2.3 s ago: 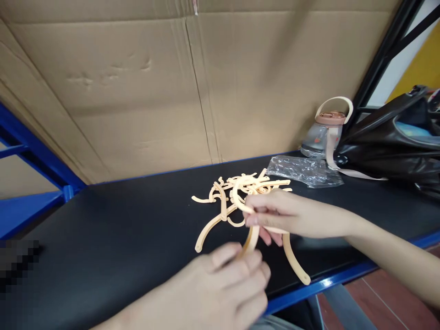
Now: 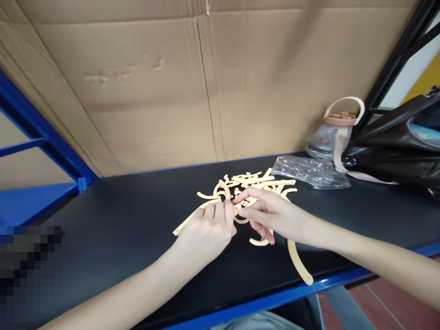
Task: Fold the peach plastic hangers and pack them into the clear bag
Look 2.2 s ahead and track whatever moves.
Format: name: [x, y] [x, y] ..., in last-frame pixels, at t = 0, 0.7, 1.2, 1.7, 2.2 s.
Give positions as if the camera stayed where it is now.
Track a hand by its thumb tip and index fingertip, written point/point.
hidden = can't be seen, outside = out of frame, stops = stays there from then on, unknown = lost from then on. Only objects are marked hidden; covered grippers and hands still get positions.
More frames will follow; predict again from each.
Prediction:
peach folding plastic hanger: [237, 212] [217, 229] [250, 181] [240, 224] [236, 223]
left hand: [225, 213]/[224, 216] [220, 193]/[226, 202] [210, 190]/[202, 172] [240, 224]/[244, 230] [239, 219]/[241, 243]
right hand: [240, 212]/[237, 207] [239, 202]/[239, 197] [266, 172]/[264, 179] [240, 218]/[243, 214] [246, 222]/[254, 216]

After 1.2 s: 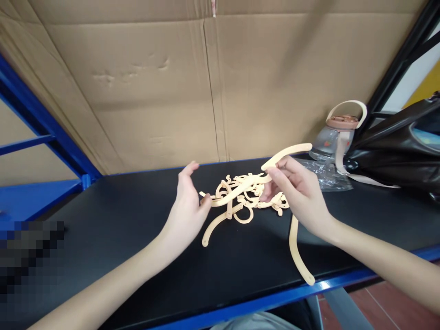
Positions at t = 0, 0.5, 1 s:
peach folding plastic hanger: [253, 181] [243, 223] [240, 222]
left hand: [213, 190]/[205, 171] [243, 223]/[247, 229] [242, 218]/[244, 241]
right hand: [270, 172]/[268, 180] [244, 217]/[246, 213] [250, 221]/[257, 215]

